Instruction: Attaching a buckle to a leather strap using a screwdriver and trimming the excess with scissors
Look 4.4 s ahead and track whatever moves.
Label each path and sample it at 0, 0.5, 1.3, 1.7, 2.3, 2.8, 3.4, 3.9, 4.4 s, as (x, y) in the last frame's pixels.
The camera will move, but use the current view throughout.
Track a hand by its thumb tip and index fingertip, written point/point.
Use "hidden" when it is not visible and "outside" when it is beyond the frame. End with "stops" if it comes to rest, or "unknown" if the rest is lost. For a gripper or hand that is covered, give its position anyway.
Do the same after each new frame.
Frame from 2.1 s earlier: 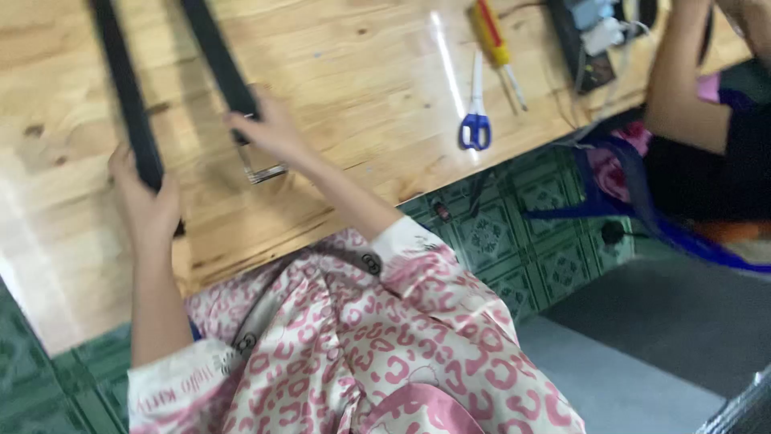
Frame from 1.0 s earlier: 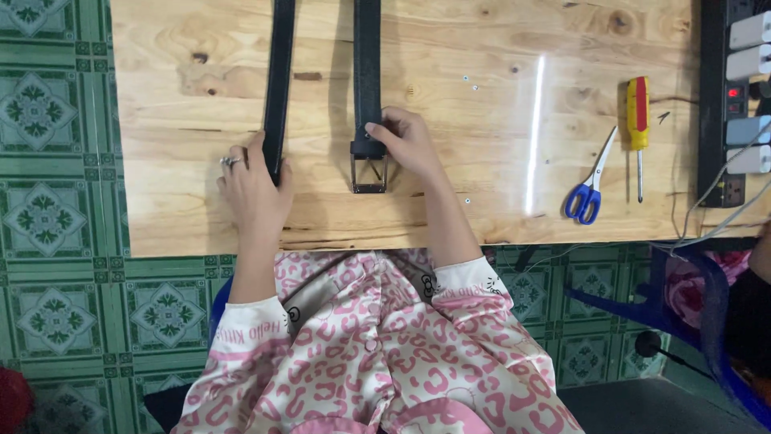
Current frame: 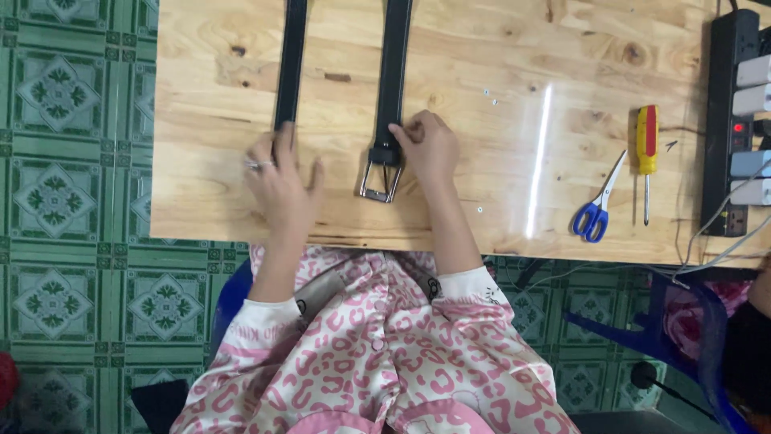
black belt with black clasp: (289, 84) (288, 102) stops
black leather strap with keeper loop: (393, 75) (402, 63) (397, 70) (395, 56) (393, 55) (391, 66) (392, 70) (387, 65) (393, 79)
silver metal buckle: (379, 181) (392, 178) (390, 169) (388, 170) (387, 162) (385, 167) (383, 159) (389, 151) (397, 190)
yellow and red screwdriver: (647, 157) (654, 148) (494, 58) (423, 61) (474, 37) (468, 82) (463, 62) (434, 143) (419, 158)
black oval leather tab: (385, 153) (393, 149) (391, 140) (389, 143) (388, 136) (387, 139) (388, 132) (382, 118) (387, 156)
small metal screw: hidden (393, 142) (391, 132) (387, 136) (387, 129) (386, 131) (387, 125) (381, 111) (387, 149)
left hand: (321, 163)/(289, 122) (390, 170)/(389, 150) (373, 158)/(381, 141) (375, 163)/(381, 145) (370, 151)/(378, 135) (372, 159)/(379, 147) (370, 141)/(378, 128) (372, 144)/(370, 130) (379, 178)/(360, 137)
right hand: (392, 131)/(411, 128) (648, 109)/(665, 100) (489, 56)/(554, 8) (404, 73)/(428, 25) (458, 40)/outside (452, 69)/(466, 23) (474, 48)/(530, 14) (413, 154)/(433, 123) (391, 174)/(410, 132)

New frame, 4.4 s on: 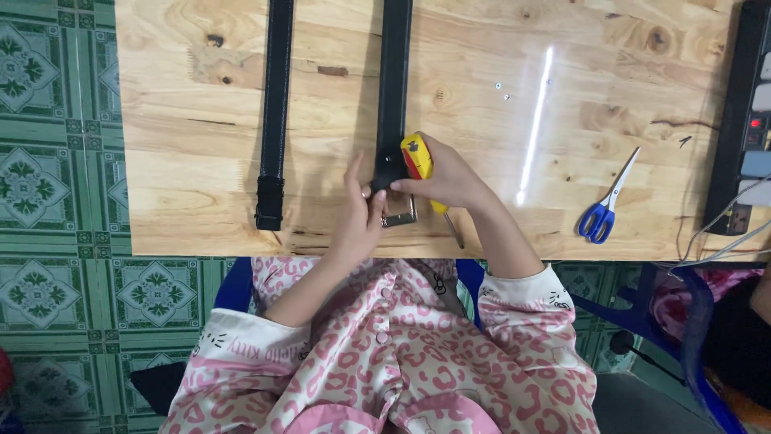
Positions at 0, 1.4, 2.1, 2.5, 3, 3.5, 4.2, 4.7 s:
black leather strap with keeper loop: (394, 82) (396, 96) (400, 96) (398, 99) (399, 100) (400, 100) (404, 64) (405, 69)
silver metal buckle: (399, 207) (397, 205) (400, 206) (400, 207) (401, 209) (402, 209) (417, 192) (416, 192)
yellow and red screwdriver: (422, 166) (464, 152) (449, 144) (479, 163) (484, 162) (457, 147) (434, 130) (427, 147)
black oval leather tab: (388, 168) (395, 175) (400, 177) (399, 178) (399, 179) (402, 183) (405, 174) (400, 170)
left hand: (379, 195)/(358, 150) (373, 170)/(372, 134) (397, 183)/(399, 159) (398, 183)/(400, 159) (398, 183)/(399, 160) (408, 167)/(411, 163) (409, 165)/(400, 162) (409, 167)/(415, 154)
right hand: (392, 188)/(412, 136) (466, 145)/(510, 119) (428, 161)/(457, 115) (490, 146)/(533, 137) (479, 138)/(532, 140) (438, 129)/(476, 115) (446, 130)/(436, 127) (408, 163)/(431, 143)

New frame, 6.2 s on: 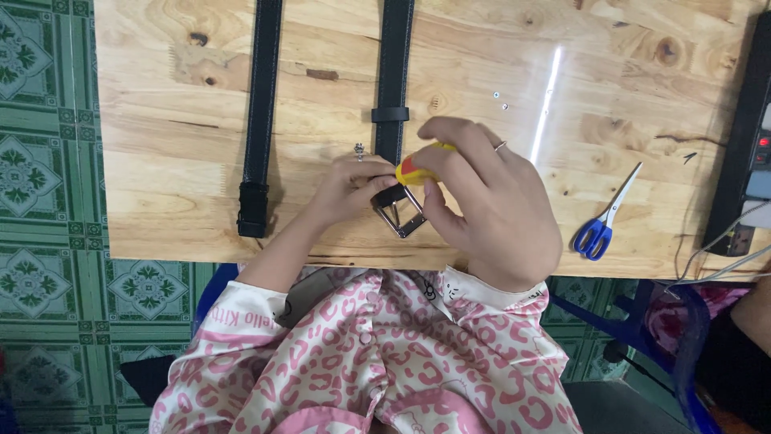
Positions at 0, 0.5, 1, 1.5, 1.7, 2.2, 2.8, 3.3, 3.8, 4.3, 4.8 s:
black leather strap with keeper loop: (393, 84) (392, 88) (388, 98) stops
silver metal buckle: (401, 212) (398, 216) (395, 221) (393, 221) (391, 219) (385, 221) (388, 220) (384, 224) (387, 217) stops
yellow and red screwdriver: (419, 166) (419, 169) (412, 193) (401, 196) (400, 189) (396, 186) (397, 203) (395, 184) (407, 179) (525, 199) (492, 119)
black oval leather tab: (388, 194) (385, 197) (382, 201) (379, 203) (380, 200) (377, 201) (376, 201) (372, 196) (376, 198) (375, 191) (379, 191)
left hand: (397, 180)/(404, 177) (398, 186)/(398, 178) (399, 193)/(395, 185) (396, 190)/(383, 183) (392, 187)/(397, 181) (390, 184)/(397, 182) (391, 185)/(387, 182) (389, 200)/(396, 183) (395, 189)/(386, 178) (374, 185)/(376, 165) (378, 180)/(374, 178)
right hand: (433, 170)/(417, 158) (401, 180)/(414, 162) (383, 184)/(416, 173) (378, 186)/(407, 184) (397, 188)/(396, 179) (397, 195)/(389, 178) (379, 188)/(399, 183) (400, 189)/(383, 172) (379, 167)/(412, 159) (539, 184)/(570, 188) (502, 132)/(524, 145)

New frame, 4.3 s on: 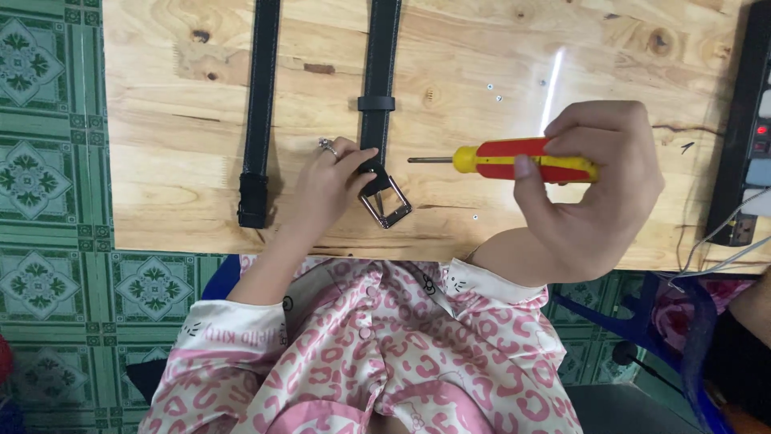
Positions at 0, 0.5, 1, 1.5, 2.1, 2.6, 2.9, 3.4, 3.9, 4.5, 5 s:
silver metal buckle: (385, 203) (389, 200) (389, 205) (392, 212) (392, 203) (390, 198) (386, 203) (368, 180) (378, 173) (374, 186) (382, 186)
yellow and red screwdriver: (512, 160) (482, 95) (429, 115) stops
black oval leather tab: (373, 177) (378, 177) (372, 176) (382, 183) (375, 190) (382, 198) (378, 203) (370, 196) (366, 191) (369, 200) (371, 191)
small metal screw: (372, 170) hidden hidden hidden hidden (542, 75) stops
left hand: (372, 172)/(373, 151) (376, 167)/(371, 164) (397, 167)/(389, 166) (412, 169)/(409, 171) (389, 176)/(395, 160) (375, 208)/(385, 206) (370, 209)/(379, 214) (356, 197)/(367, 202) (353, 204)/(356, 208) (358, 213)/(366, 207) (378, 200)/(364, 202)
right hand: (527, 148)/(555, 147) (493, 109)/(515, 120) (421, 155)/(433, 146) (404, 184)/(413, 163) (539, 80)/(537, 76) (437, 156)/(444, 157) (379, 177)/(383, 185) (379, 172)/(377, 168) (391, 162)/(391, 160) (387, 195)/(382, 194) (390, 185)/(389, 189)

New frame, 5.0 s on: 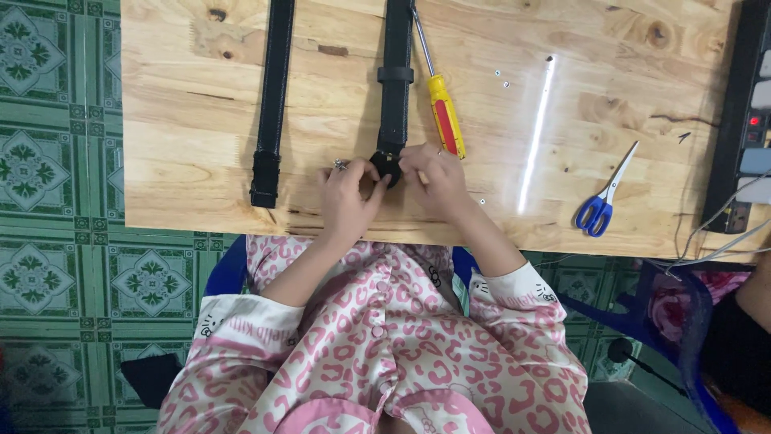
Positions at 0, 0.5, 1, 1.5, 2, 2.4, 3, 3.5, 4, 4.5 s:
silver metal buckle: (395, 162) (392, 143) (390, 148) (390, 148) (391, 147) (387, 147) (395, 169) (440, 175) (544, 100) (554, 91)
black oval leather tab: (384, 168) (384, 160) (386, 164) (386, 165) (388, 165) (384, 168) (385, 155) stops
left hand: (389, 179)/(376, 181) (387, 180)/(374, 179) (388, 180)/(374, 182) (388, 181)/(372, 183) (391, 179)/(367, 169) (372, 164)/(372, 159) (377, 178)/(378, 163) (404, 196)/(401, 171) (377, 178)/(379, 160) (367, 151)/(368, 145)
right hand: (403, 162)/(402, 165) (407, 134)/(404, 122) (395, 145)/(397, 133) (395, 146)/(395, 133) (396, 144)/(401, 131) (391, 152)/(399, 136) (400, 155)/(398, 147) (452, 165)/(445, 151) (562, 91)/(552, 87) (529, 88)/(544, 61)

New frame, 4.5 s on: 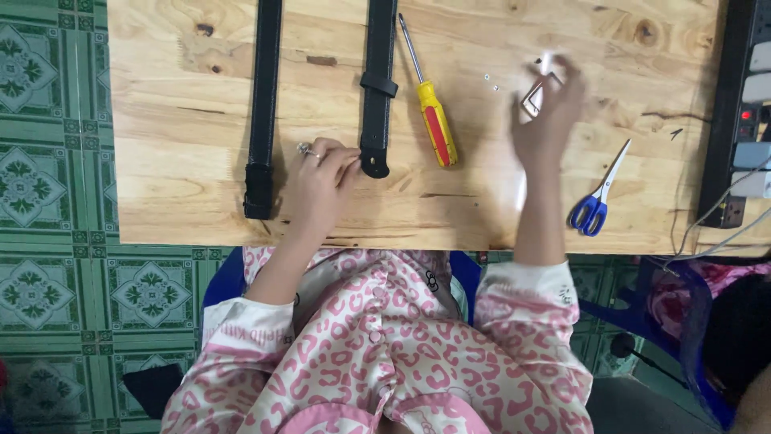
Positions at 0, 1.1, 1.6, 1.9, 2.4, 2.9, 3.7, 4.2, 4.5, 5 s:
black leather strap with keeper loop: (378, 77) (378, 78) (378, 63) (379, 61) (384, 69) stops
silver metal buckle: (541, 95) (545, 99) (545, 99) (545, 99) (545, 99) (545, 99) (545, 99) (562, 111) (576, 119) (533, 112)
black oval leather tab: (375, 163) (383, 169) (380, 168) (380, 168) (382, 178) (488, 127) (516, 121) (519, 123) (518, 122) (506, 118)
left hand: (355, 162)/(356, 156) (375, 165)/(365, 160) (367, 158)/(360, 148) (384, 140)/(364, 124) (381, 144)/(362, 133) (364, 151)/(362, 147) (471, 116)/(478, 111) (494, 151)/(501, 123) (500, 150)/(507, 123) (486, 143)/(509, 124)
right hand: (517, 93)/(530, 66) (380, 131)/(377, 130) (395, 118)/(389, 117) (398, 123)/(389, 118) (391, 147)/(391, 132) (502, 124)/(512, 124) (510, 126)/(509, 113) (564, 148)/(556, 115) (569, 140)/(563, 126) (528, 129)/(520, 116)

